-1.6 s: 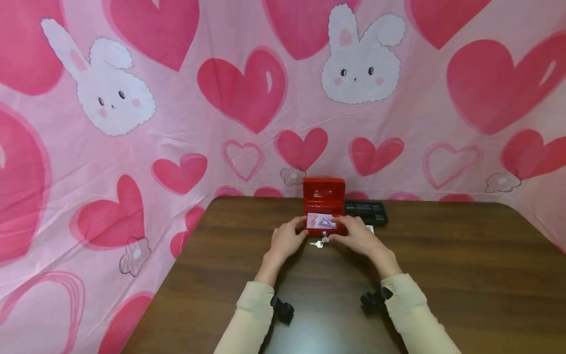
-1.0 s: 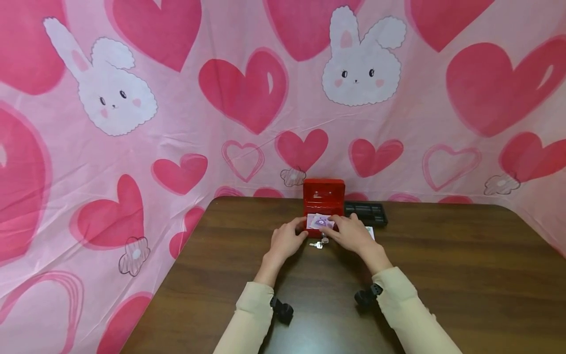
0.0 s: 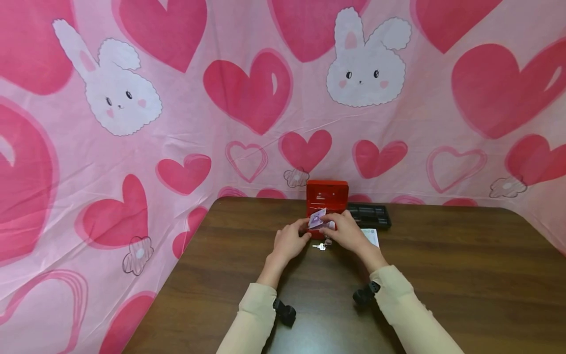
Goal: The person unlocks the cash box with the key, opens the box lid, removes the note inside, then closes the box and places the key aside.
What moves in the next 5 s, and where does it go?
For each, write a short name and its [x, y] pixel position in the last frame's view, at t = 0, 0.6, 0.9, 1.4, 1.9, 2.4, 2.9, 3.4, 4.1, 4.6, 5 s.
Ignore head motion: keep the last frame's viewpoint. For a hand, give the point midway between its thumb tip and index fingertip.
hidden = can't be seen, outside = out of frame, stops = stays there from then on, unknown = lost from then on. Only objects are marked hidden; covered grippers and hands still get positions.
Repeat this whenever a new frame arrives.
purple folded banknote: [318, 218] [316, 217] [317, 215] [332, 211] [345, 207] [357, 207] [367, 218] [382, 227] [394, 239] stops
right hand: [321, 226] [323, 220] [326, 219] [345, 216] [358, 212] [370, 211] [381, 219] [396, 227] [406, 238] [407, 244] [404, 237]

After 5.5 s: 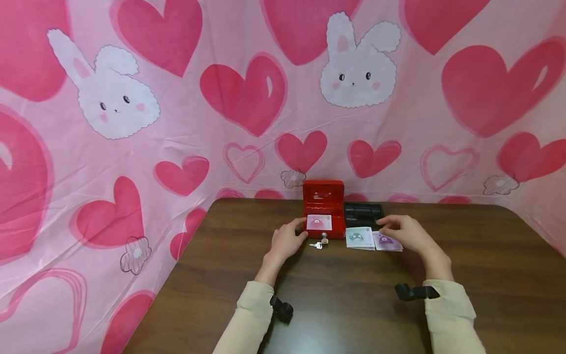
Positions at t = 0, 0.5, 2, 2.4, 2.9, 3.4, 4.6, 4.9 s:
pink folded banknote: [319, 222] [319, 222] [319, 222] [319, 224] [316, 223] [315, 219] [337, 211] [344, 209]
right hand: [381, 230] [366, 224] [332, 224] [330, 226] [327, 223] [322, 217] [348, 207] [354, 210]

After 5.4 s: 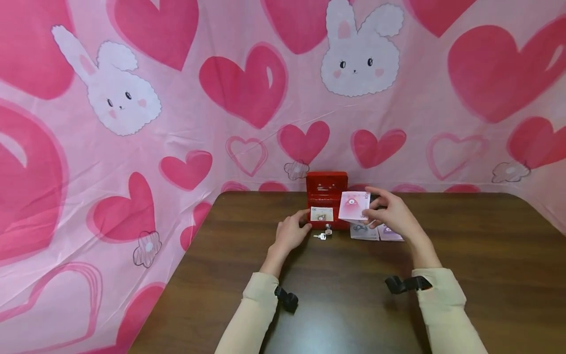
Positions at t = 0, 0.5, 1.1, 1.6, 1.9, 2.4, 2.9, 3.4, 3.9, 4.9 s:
pink folded banknote: [355, 206] [360, 216] [366, 245] [365, 254] [365, 255] [358, 255] stops
right hand: [366, 200] [369, 212] [376, 237] [376, 243] [376, 242] [370, 226] [360, 221] [349, 216] [335, 212] [330, 214]

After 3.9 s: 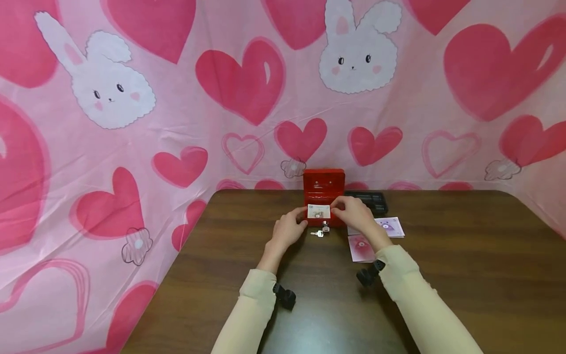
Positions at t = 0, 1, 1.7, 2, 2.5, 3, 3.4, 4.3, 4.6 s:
beige folded banknote: [318, 211] [318, 212] [316, 213] [316, 212] [317, 209] [322, 200] [330, 200] [344, 209] [353, 200]
right hand: [333, 209] [328, 212] [324, 210] [323, 210] [325, 208] [332, 201] [339, 200] [352, 203] [364, 204]

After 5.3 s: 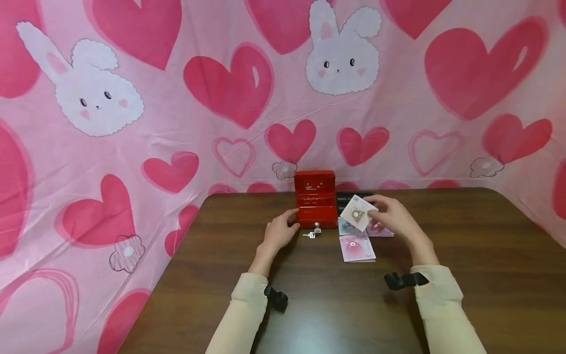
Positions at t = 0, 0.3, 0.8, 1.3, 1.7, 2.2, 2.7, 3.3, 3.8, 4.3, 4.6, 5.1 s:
beige folded banknote: [358, 212] [363, 215] [363, 215] [364, 211] [370, 217] [382, 235] [392, 236] [394, 239] [393, 243] stops
right hand: [368, 207] [374, 210] [378, 216] [382, 216] [386, 217] [397, 232] [402, 229] [410, 241] [412, 250] [409, 246] [402, 230] [380, 218]

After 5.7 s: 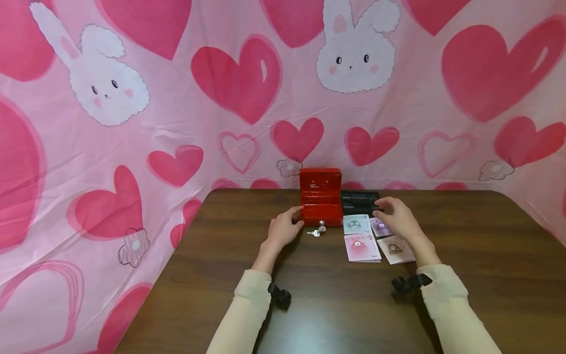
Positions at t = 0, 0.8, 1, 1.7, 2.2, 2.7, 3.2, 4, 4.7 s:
black plastic coin tray: [361, 203] [360, 202] [361, 202] [361, 201] [365, 201] [358, 201] [340, 203] [323, 206] [321, 208]
right hand: [378, 209] [375, 208] [375, 208] [378, 206] [384, 203] [378, 204] [360, 206] [339, 215] [338, 218]

